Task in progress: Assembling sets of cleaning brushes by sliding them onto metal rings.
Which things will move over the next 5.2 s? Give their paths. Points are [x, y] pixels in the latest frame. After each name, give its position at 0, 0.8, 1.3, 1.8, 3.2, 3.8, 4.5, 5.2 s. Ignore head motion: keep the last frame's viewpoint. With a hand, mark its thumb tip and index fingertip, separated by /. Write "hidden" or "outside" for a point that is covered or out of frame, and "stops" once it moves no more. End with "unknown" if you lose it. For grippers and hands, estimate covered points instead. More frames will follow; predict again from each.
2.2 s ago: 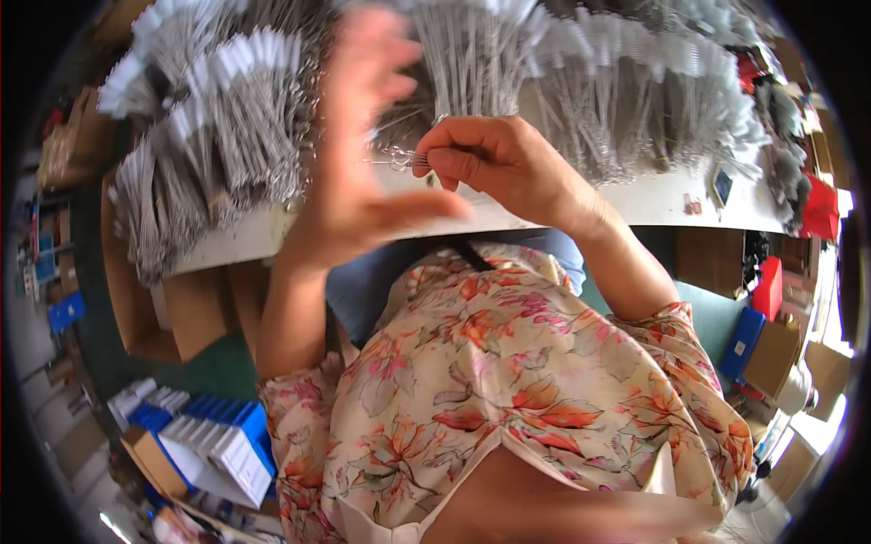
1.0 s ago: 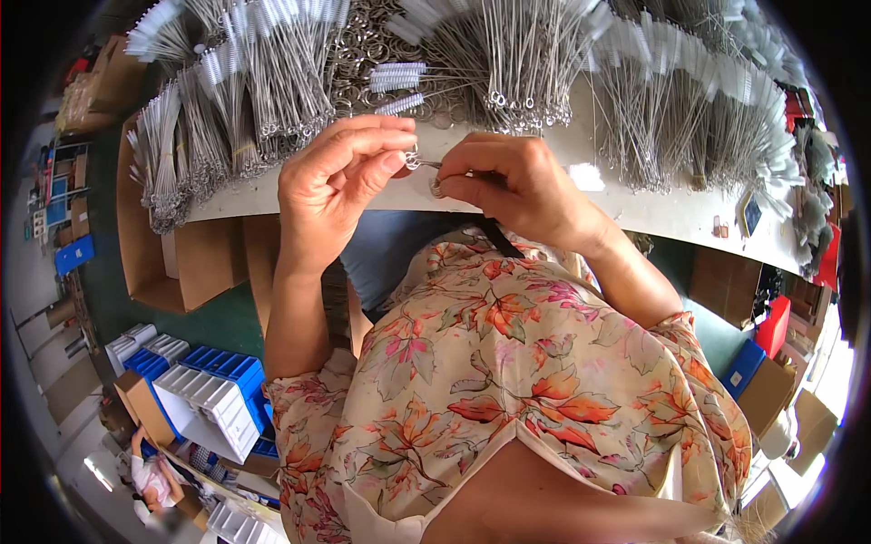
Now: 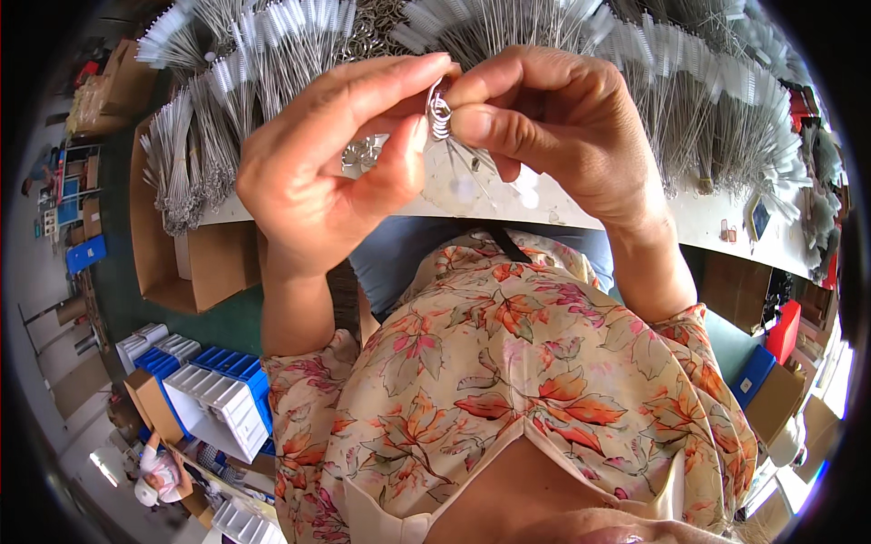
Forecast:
bunch of wire cleaning brushes: [470, 152] [386, 188] [277, 242] [294, 269] hidden hidden hidden hidden
metal ring with brushes attached: [435, 103] [353, 134] [237, 191] [330, 225] hidden hidden hidden hidden
bunch of wire cleaning brushes: hidden hidden hidden hidden hidden outside hidden [201, 138]
left hand: [394, 112]/[408, 47] [312, 119]/[345, 101] [204, 191]/[228, 165] [333, 234]/[333, 238] outside outside outside [206, 159]/[225, 151]
right hand: [462, 116]/[452, 109] [386, 140]/[385, 138] [297, 199]/[297, 175] [432, 204]/[427, 198] outside outside unknown

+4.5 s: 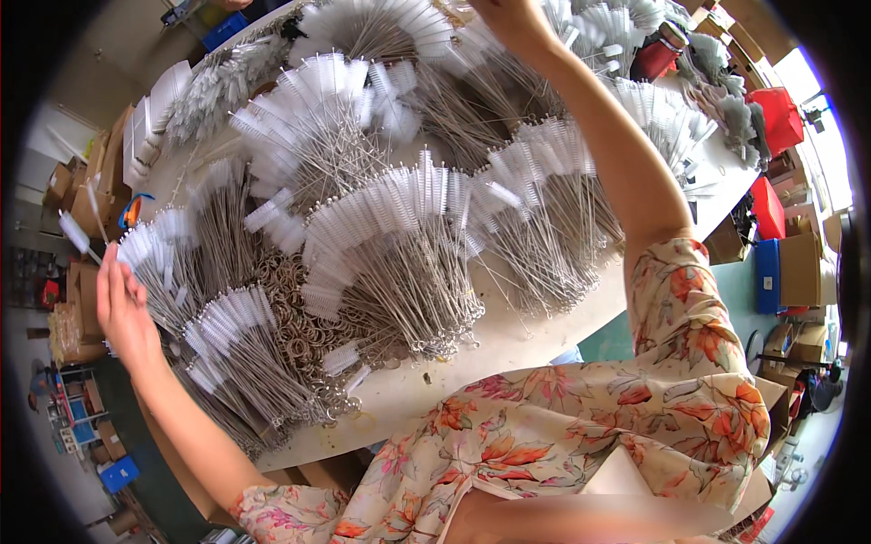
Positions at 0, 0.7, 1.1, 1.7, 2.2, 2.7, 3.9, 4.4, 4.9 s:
bunch of wire cleaning brushes: [93, 250] [219, 437] [228, 449] [247, 452] [229, 407] [340, 416] [528, 292] [402, 381] [449, 377]
metal split ring: hidden hidden hidden hidden hidden hidden [355, 366] [346, 384] [367, 388]
left hand: [110, 265]/[110, 245] [233, 451]/[242, 438] [248, 464]/[254, 450] [266, 468]/[277, 456] [259, 431]/[272, 415] [322, 392]/[316, 390] [353, 390]/[343, 395] [329, 437]/[348, 430] [348, 438]/[342, 423]
right hand: outside [547, 38]/[564, 39] outside [442, 108]/[444, 91] outside [407, 332]/[382, 320] [466, 360]/[475, 355] [384, 417]/[382, 416] [392, 448]/[383, 451]

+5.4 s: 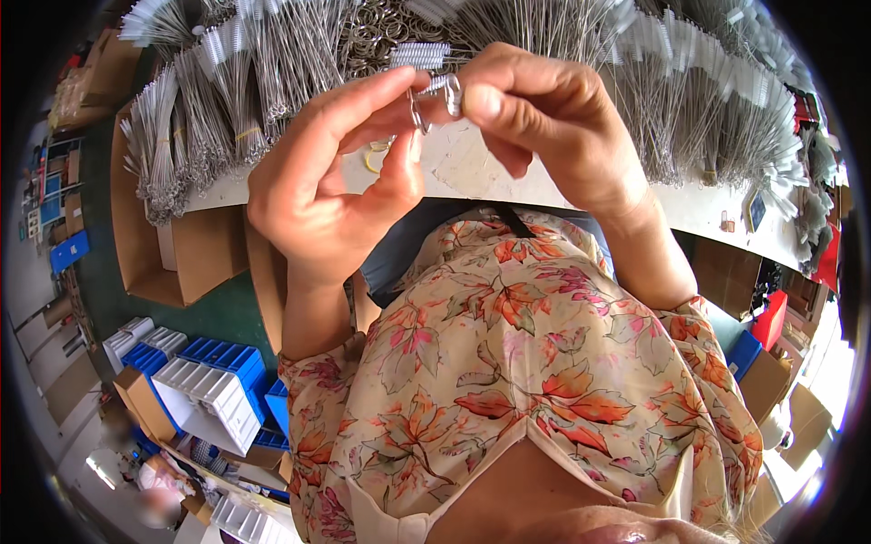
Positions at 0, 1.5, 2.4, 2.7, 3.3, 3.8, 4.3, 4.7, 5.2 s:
bunch of wire cleaning brushes: [470, 125] [542, 171] stops
metal split ring: [415, 109] [470, 172] [470, 172] [470, 172] [470, 172] [470, 172] [470, 172] [469, 169] [469, 165]
bunch of wire cleaning brushes: hidden hidden hidden [249, 17] outside outside [408, 83] [609, 115] [592, 215]
left hand: [414, 127]/[400, 71] [196, 105]/[195, 113] [285, 41]/[275, 48] [281, 32]/[269, 41] [231, 22]/[230, 25] outside/[428, 11] [492, 13]/[486, 2] [548, 118]/[528, 29] [553, 195]/[533, 165]
right hand: [468, 109]/[443, 111] [480, 47]/[475, 42] [654, 69]/[658, 68] [631, 73]/[634, 74] [779, 121]/[776, 119] unknown

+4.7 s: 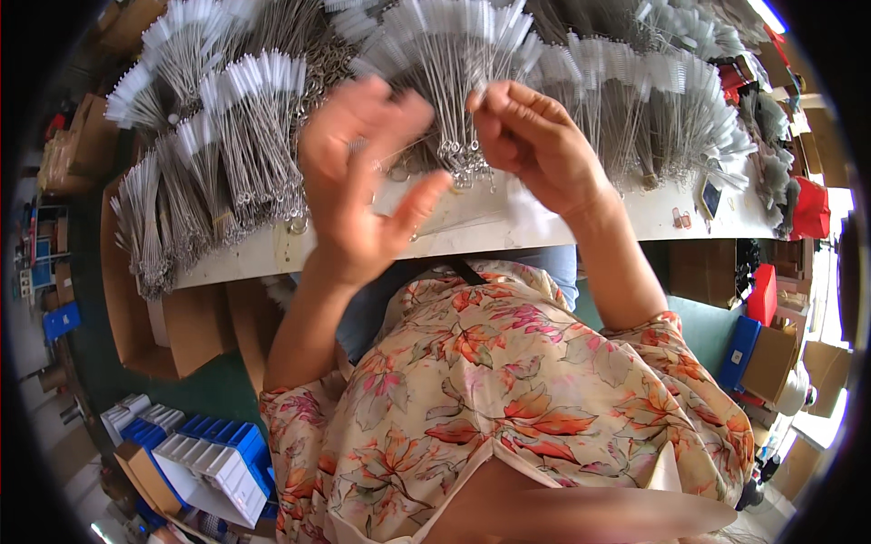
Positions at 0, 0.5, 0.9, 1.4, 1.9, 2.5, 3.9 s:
bunch of wire cleaning brushes: [484, 218] [482, 216] [481, 215] [415, 219] [420, 185] [404, 204] [269, 338]
metal split ring: [413, 230] [412, 227] [412, 224] [377, 213] [399, 155] [375, 172] hidden
bunch of wire cleaning brushes: [506, 156] [509, 249] [592, 238] [432, 231] [419, 167] [414, 201] [268, 344]
left hand: [449, 175]/[411, 107] [468, 239]/[446, 218] [413, 223]/[403, 226] [363, 214]/[377, 196] [365, 177]/[355, 108] [362, 153]/[355, 142] [292, 301]/[292, 303]
right hand: [502, 93]/[477, 113] [459, 225]/[455, 243] [542, 238]/[534, 234] [412, 220]/[405, 231] [415, 138]/[400, 143] [412, 157]/[401, 164] [390, 258]/[388, 255]

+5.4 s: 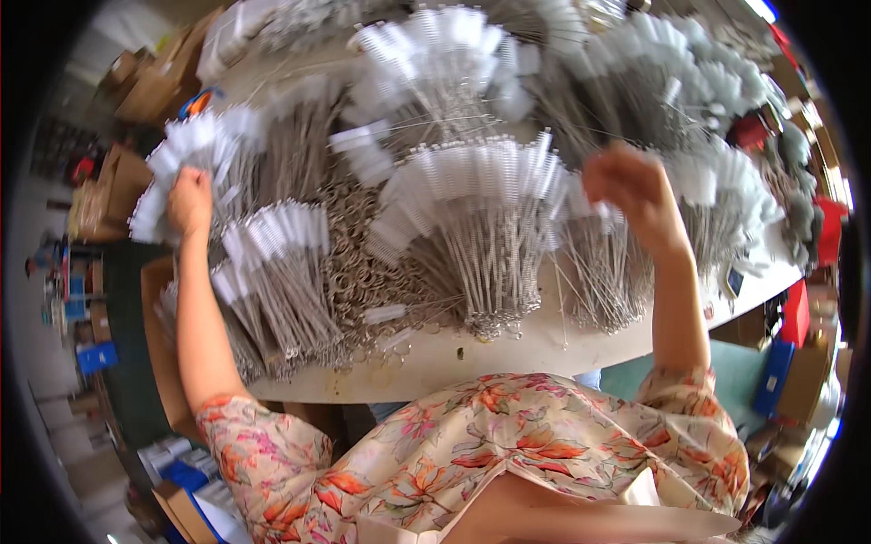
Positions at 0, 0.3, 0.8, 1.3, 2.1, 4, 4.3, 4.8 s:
bunch of wire cleaning brushes: hidden [156, 163] [260, 128] [155, 179] [251, 345] [628, 311] [506, 409] [515, 363]
left hand: [202, 172]/[195, 178] [180, 169]/[173, 172] [294, 145]/[285, 148] [187, 208]/[195, 192] [269, 367]/[279, 350] [462, 382]/[459, 372] [467, 407]/[462, 398] [415, 349]/[407, 349]
right hand: [595, 183]/[587, 178] [523, 88]/[527, 90] [578, 9]/[566, 22] [578, 92]/[582, 90] [692, 27]/[689, 23] [562, 334]/[561, 327] [477, 397]/[479, 400] [483, 364]/[481, 359]

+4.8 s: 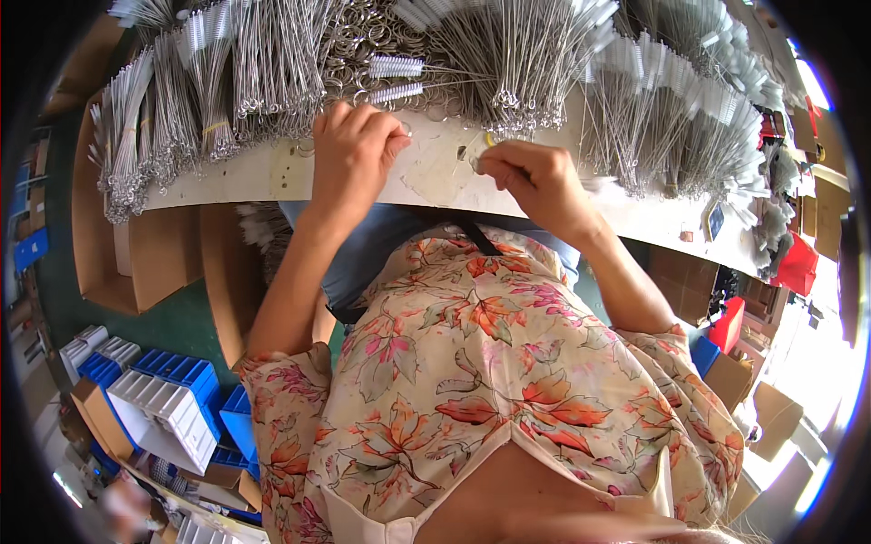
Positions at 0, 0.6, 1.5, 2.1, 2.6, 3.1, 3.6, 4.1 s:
bunch of wire cleaning brushes: [531, 174] [506, 175] [465, 209] [456, 168] [439, 203] [420, 230] [427, 176] [424, 170]
metal split ring: hidden [427, 145] [429, 174] [402, 169] [388, 160] [390, 183] [407, 174] [405, 160]
left hand: [402, 140]/[394, 136] [416, 144]/[421, 118] [422, 155]/[434, 140] [399, 178]/[386, 126] [395, 179]/[363, 122] [382, 201]/[386, 155] [400, 169]/[409, 128] [394, 173]/[392, 128]
right hand: [492, 167]/[486, 165] [439, 190]/[438, 174] [443, 215]/[439, 206] [452, 169]/[437, 160] [412, 216]/[407, 196] [408, 232]/[405, 210] [423, 160]/[412, 163] [423, 160]/[411, 166]

